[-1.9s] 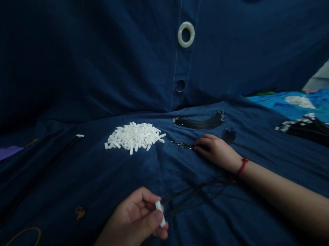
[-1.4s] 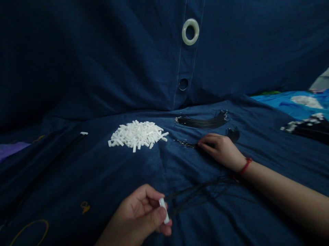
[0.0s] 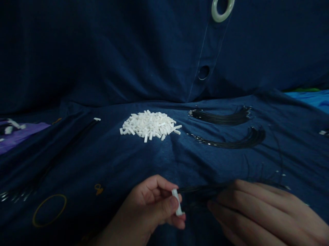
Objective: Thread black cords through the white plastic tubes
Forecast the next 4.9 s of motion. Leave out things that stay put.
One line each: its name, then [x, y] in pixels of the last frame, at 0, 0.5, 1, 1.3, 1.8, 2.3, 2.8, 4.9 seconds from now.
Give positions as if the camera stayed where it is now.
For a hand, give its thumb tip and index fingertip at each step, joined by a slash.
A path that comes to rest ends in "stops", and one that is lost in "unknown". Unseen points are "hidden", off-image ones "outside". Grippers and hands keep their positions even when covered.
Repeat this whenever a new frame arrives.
white plastic tube with black cords: [177, 202] [180, 206] [180, 206] [180, 210] [178, 206] [164, 195] [162, 194] [81, 111]
black cord: [221, 197] [223, 193] [235, 185] [246, 173] [240, 175] hidden hidden hidden
left hand: [186, 196]/[178, 193] [189, 203]/[178, 196] [189, 202]/[177, 195] [188, 203]/[179, 199] [183, 197]/[176, 194] [173, 188]/[165, 186] [171, 187]/[163, 181] unknown

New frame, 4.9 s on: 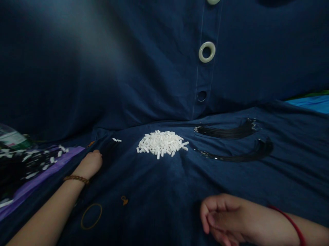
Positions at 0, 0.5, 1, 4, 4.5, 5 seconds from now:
black cord: hidden hidden hidden hidden [225, 214] [234, 205]
right hand: [206, 217]/[205, 231] [204, 225]/[205, 234] [215, 158]/[214, 156] unknown

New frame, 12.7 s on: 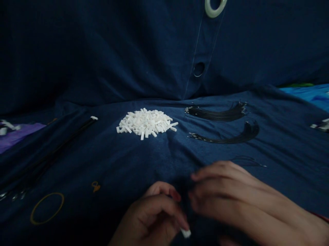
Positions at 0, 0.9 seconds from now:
white plastic tube: [185, 230] [177, 207]
left hand: [180, 217]/[185, 232] [184, 199]/[181, 198]
right hand: [213, 226]/[186, 196] [212, 142]/[208, 139]

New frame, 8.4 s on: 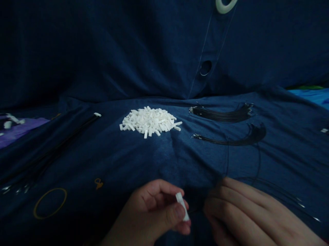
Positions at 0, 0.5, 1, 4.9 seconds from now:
white plastic tube: [182, 206] [182, 206] [186, 217] [182, 205]
black cord: [227, 171] [211, 168] [228, 198] hidden
left hand: [193, 205]/[185, 198] [191, 202]/[184, 198] [197, 211]/[191, 207] [192, 204]/[181, 198]
right hand: [219, 208]/[203, 210] [217, 221]/[196, 214] unknown

